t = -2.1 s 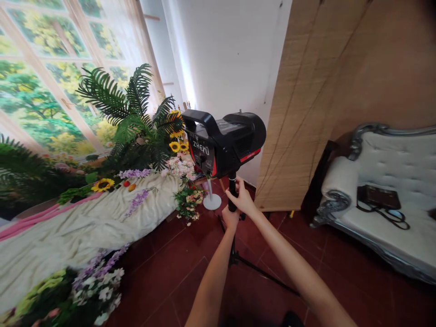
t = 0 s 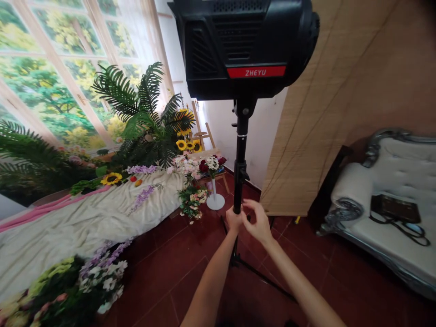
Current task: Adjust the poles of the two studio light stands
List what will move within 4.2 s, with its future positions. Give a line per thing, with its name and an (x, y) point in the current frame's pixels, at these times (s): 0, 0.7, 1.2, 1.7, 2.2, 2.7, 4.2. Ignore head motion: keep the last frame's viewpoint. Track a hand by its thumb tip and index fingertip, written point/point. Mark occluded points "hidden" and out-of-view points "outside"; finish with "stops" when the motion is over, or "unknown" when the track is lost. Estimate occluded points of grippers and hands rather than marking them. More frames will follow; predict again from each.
right hand: (245, 213)/(243, 204) (254, 232)/(247, 218) (250, 221)/(249, 220) (250, 217)/(255, 224) (250, 220)/(248, 217) (249, 220)/(248, 216) (253, 214)/(252, 217)

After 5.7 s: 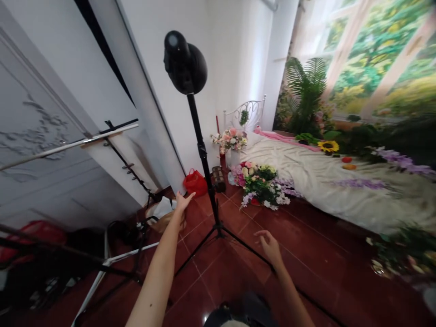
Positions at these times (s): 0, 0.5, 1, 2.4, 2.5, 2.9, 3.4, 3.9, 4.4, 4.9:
right hand: (261, 235)/(259, 236) (236, 211)/(236, 214) (231, 203)/(230, 205) (216, 183)/(214, 184) (216, 184)/(214, 184) (217, 186)/(215, 184) (216, 186)/(212, 183) (216, 184)/(213, 183) (215, 186)/(213, 184) (217, 188)/(214, 185)

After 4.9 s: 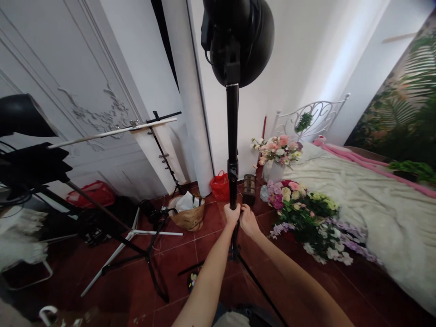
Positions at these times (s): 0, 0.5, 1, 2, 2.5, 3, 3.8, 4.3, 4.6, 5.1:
round black lamp on stand: (232, 145) (232, 144) (237, 146) (239, 156) (239, 167) (237, 175) stops
left hand: (239, 205)/(238, 209) (241, 204)/(239, 209) (238, 203)/(236, 207) (238, 214)/(236, 208) (236, 210)/(238, 209) (236, 210)/(237, 209) (240, 214)/(236, 210) stops
right hand: (242, 216)/(239, 210) (235, 216)/(244, 203) (223, 193)/(228, 197) (224, 202)/(225, 201) (227, 209)/(226, 205) (226, 209)/(227, 205) (242, 217)/(239, 206) (241, 206)/(238, 208) (240, 203)/(241, 212) (239, 204)/(242, 210)

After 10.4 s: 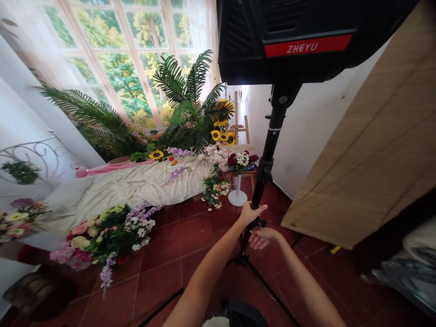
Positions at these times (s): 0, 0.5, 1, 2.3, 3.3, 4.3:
black ZHEYU studio light on stand: (274, 132) (273, 131) (270, 130) (269, 129) (267, 152) (260, 181)
right hand: (244, 234)/(250, 241) (263, 218)/(265, 228) (265, 221)/(264, 224) (262, 179)/(283, 163) (254, 181)/(261, 174) (261, 219)/(266, 208)

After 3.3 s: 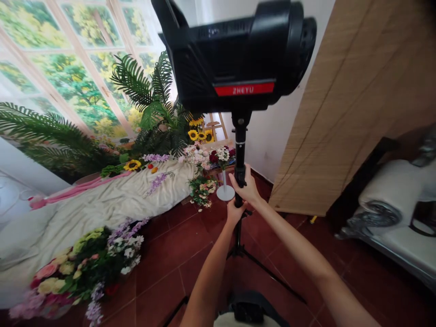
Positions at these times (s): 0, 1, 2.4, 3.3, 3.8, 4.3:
black ZHEYU studio light on stand: (240, 145) (239, 174) (239, 173) (242, 173) (242, 173) hidden
left hand: (248, 204)/(244, 204) (248, 202)/(244, 204) (248, 203)/(245, 205) (224, 243)/(223, 240) unknown
right hand: (231, 177)/(238, 168) (245, 211)/(249, 199) (252, 208)/(251, 206) (250, 210)/(254, 214) unknown

